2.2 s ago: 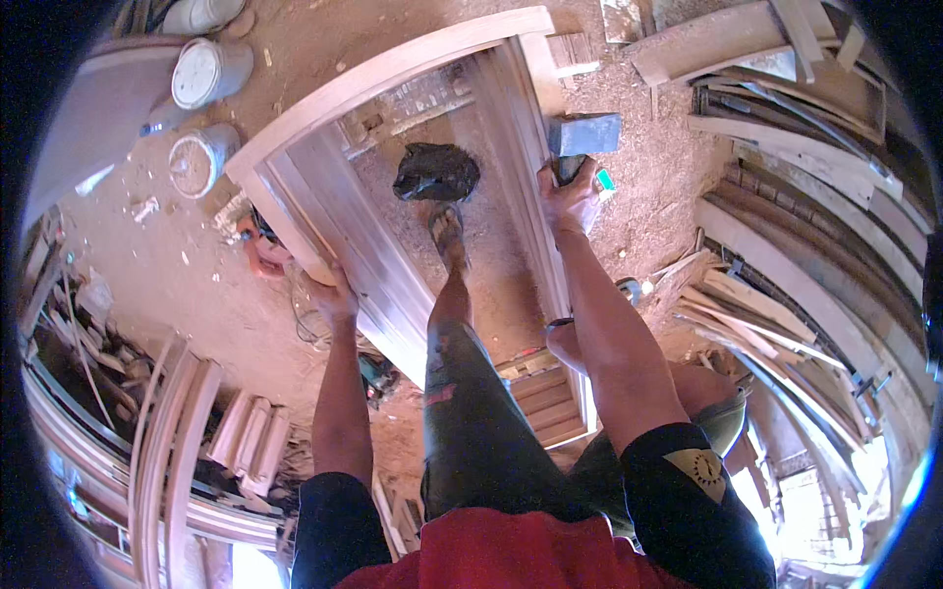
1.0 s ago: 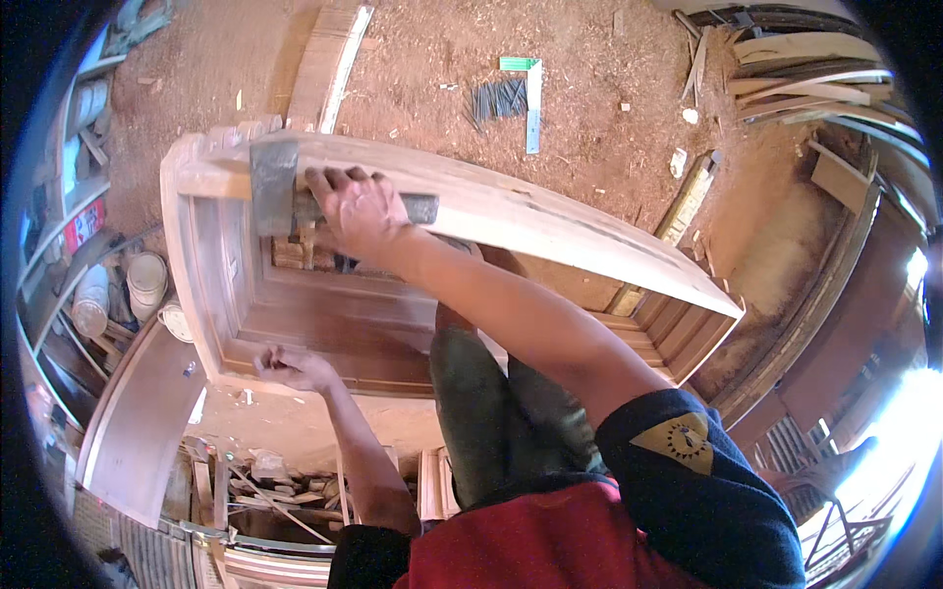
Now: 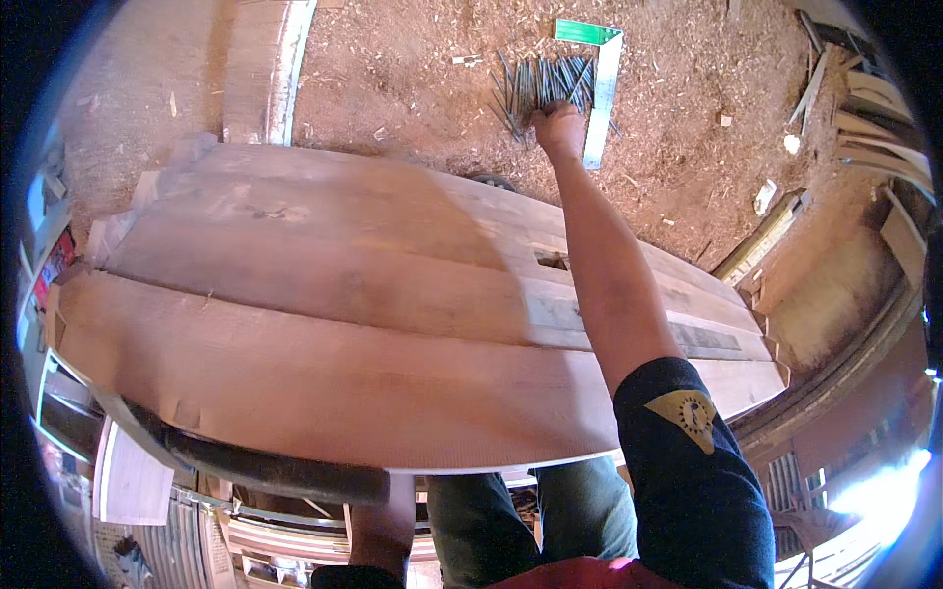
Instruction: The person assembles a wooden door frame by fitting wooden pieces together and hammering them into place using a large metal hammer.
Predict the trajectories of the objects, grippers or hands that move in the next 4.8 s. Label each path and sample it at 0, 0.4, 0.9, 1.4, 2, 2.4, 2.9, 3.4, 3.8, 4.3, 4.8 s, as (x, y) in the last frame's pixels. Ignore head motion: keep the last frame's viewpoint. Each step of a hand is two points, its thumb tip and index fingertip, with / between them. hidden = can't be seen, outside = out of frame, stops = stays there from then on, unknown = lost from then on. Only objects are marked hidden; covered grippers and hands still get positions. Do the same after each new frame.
large metal hammer: (221, 456) (221, 456) (221, 456) (213, 344) (212, 327) (224, 315) (193, 343) (195, 305) (214, 324) (153, 401) (59, 386)
wooden door frame: (96, 390) (96, 390) (96, 390) (138, 378) (149, 379) (147, 364) (162, 357) (149, 352) (154, 373) (153, 381) (153, 381)
long steel nail: hidden (541, 167) (396, 516) (365, 475) (379, 461) (381, 456) hidden hidden hidden hidden hidden
spare steel nails: hidden (541, 167) (404, 517) (365, 475) (379, 461) (381, 456) hidden hidden hidden hidden hidden
left hand: (379, 373)/(375, 364) (401, 417)/(379, 404) (423, 500)/(398, 487) (368, 464)/(361, 468) (377, 453)/(373, 450) (385, 450)/(375, 445) (486, 478)/(493, 474) (461, 492)/(458, 486) (533, 573)/(521, 540) outside (501, 463)/(503, 456)
right hand: (536, 110)/(549, 109) (542, 169)/(536, 175) (398, 563)/(401, 529) (343, 393)/(334, 322) (358, 359)/(352, 323) (352, 348)/(334, 293) (293, 375)/(275, 305) (298, 340)/(295, 259) (311, 356)/(316, 271) (268, 435)/(200, 394) (115, 422)/(83, 373)

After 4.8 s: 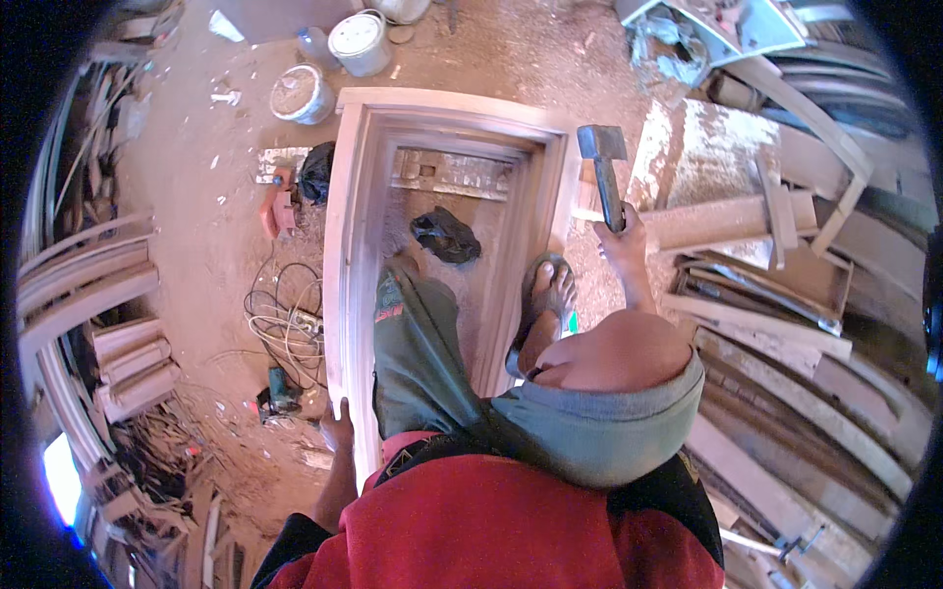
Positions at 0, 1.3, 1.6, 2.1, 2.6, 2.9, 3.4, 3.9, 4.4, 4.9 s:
large metal hammer: (606, 168) (585, 92) (590, 72) (636, 118) (608, 135) (610, 132) (607, 134) (605, 132) (601, 127) (600, 50)
long steel nail: hidden (204, 313) (254, 125) (483, 33) (560, 88) (568, 90) (571, 93) (566, 104) stops
spare steel nails: hidden (204, 315) (247, 141) (470, 51) (543, 91) (554, 98) (554, 99) (551, 111) (541, 109) (478, 87)
left hand: (335, 399)/(321, 400) (212, 312)/(209, 309) (250, 146)/(262, 141) (484, 56)/(482, 59) (553, 94)/(540, 95) (561, 102)/(555, 105) (562, 104)/(556, 106) (557, 117)/(549, 119) (559, 118)/(545, 116) (482, 101)/(468, 90)
right hand: (593, 222)/(603, 210) (581, 135)/(591, 128) (577, 108)/(589, 112) (603, 134)/(613, 128) (579, 145)/(591, 142) (578, 144)/(590, 142) (575, 146)/(585, 145) (573, 144)/(585, 142) (579, 143)/(589, 143) (619, 67)/(620, 55)

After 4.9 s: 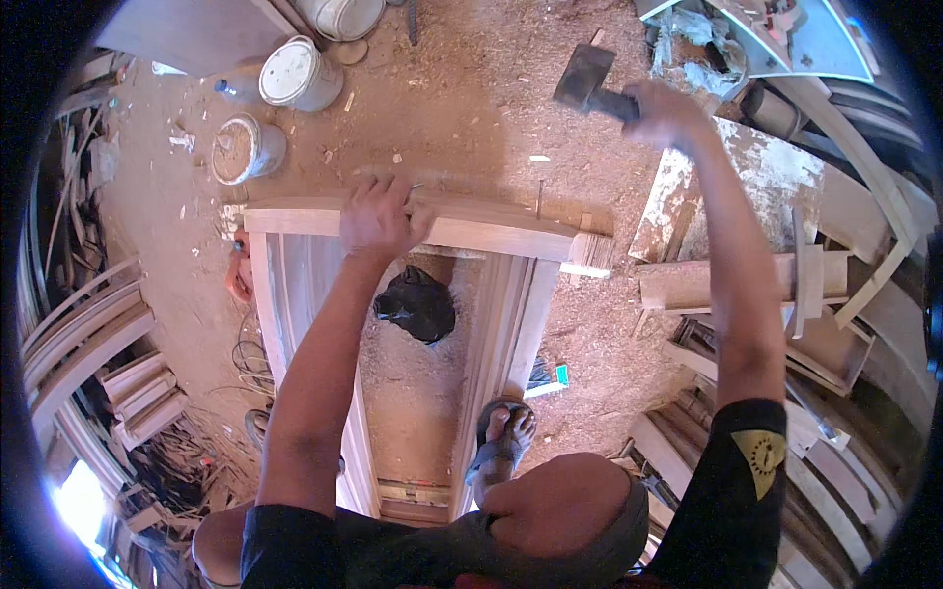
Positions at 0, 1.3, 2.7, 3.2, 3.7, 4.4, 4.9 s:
large metal hammer: (603, 94) outside (602, 192) (564, 211) (659, 23) (581, 200) (576, 194)
left hand: (422, 208)/(403, 193) (440, 211)/(427, 186) (434, 221)/(420, 202) stops
right hand: (628, 129)/(632, 104) outside (655, 201)/(640, 180) (647, 149)/(651, 146) (658, 117)/(657, 101) (639, 227)/(630, 209) (624, 239)/(620, 220)

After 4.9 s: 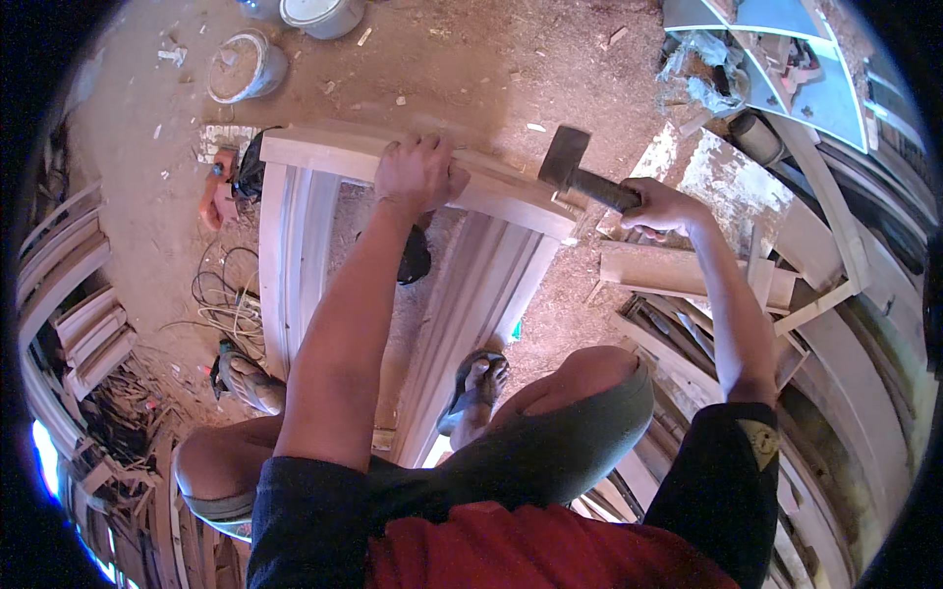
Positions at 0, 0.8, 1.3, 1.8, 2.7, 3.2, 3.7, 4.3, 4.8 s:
large metal hammer: (582, 175) (597, 278) (542, 219) (511, 108) (524, 122) (533, 121) (535, 123) (534, 130) (529, 135)
spare steel nails: hidden hidden (258, 306) (253, 311) (270, 172) (271, 186) (271, 196) (307, 100) (311, 109)
left hand: (453, 174)/(437, 153) (359, 230)/(344, 217) (261, 304)/(255, 307) (254, 303)/(255, 313) (276, 182)/(268, 189) (280, 187)/(270, 196) (274, 194)/(271, 201) (299, 101)/(297, 103) (310, 108)/(313, 109)
right hand: (617, 221)/(613, 204) (554, 302)/(566, 299) (511, 255)/(524, 239) (487, 142)/(497, 137) (501, 163)/(510, 159) (502, 164)/(515, 164) (503, 169)/(516, 166) (498, 178)/(513, 175) (498, 181)/(515, 180)

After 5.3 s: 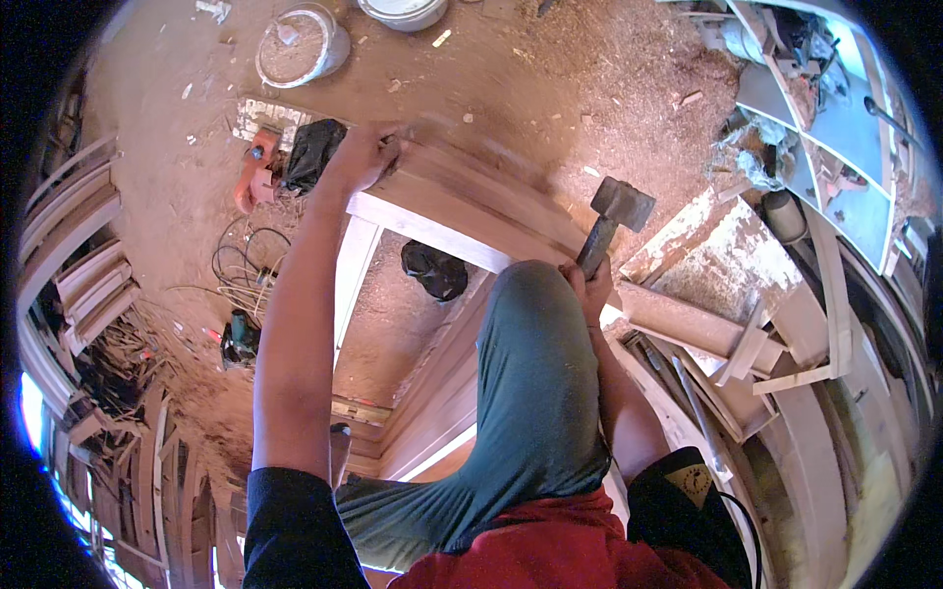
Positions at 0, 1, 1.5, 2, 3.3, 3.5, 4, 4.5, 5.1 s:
large metal hammer: (609, 222) (584, 237) (607, 220) (612, 224) (468, 453) (464, 442) (468, 436) (471, 426) (479, 422)
wooden door frame: (454, 240) (454, 240) (454, 240) (454, 240) (529, 200) (519, 188) (522, 184) (530, 200) (532, 230)
left hand: (401, 141)/(403, 133) (319, 245)/(303, 243) (334, 235)/(327, 234) (337, 227)/(330, 232) (303, 419)/(288, 405) (312, 418)/(294, 404) (312, 412)/(297, 405) (313, 409)/(296, 397) (317, 407)/(303, 399)
right hand: (573, 262)/(584, 261) (547, 273)/(572, 267) (565, 258)/(586, 253) (573, 252)/(590, 244) (436, 451)/(456, 455) (434, 443)/(450, 449) (437, 437)/(458, 443) (437, 432)/(457, 434) (445, 429)/(460, 432)

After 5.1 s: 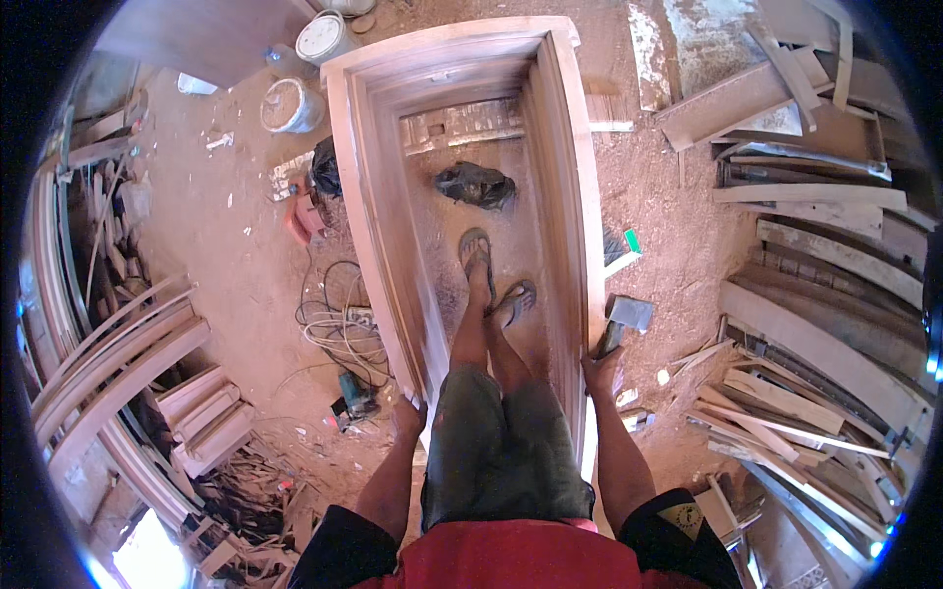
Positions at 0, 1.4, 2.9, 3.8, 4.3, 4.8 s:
large metal hammer: (622, 322) (622, 322) (611, 56) (624, 217) (694, 309) (567, 283)
left hand: (425, 400)/(406, 397) (430, 399)/(409, 398) (418, 415)/(396, 414) (437, 385)/(441, 385) (629, 279)/(618, 256) (427, 338)/(404, 318)
right hand: (588, 356)/(609, 352) (590, 354)/(617, 344) (598, 68)/(605, 74) (604, 271)/(621, 242) (652, 364)/(686, 338) (572, 340)/(586, 298)

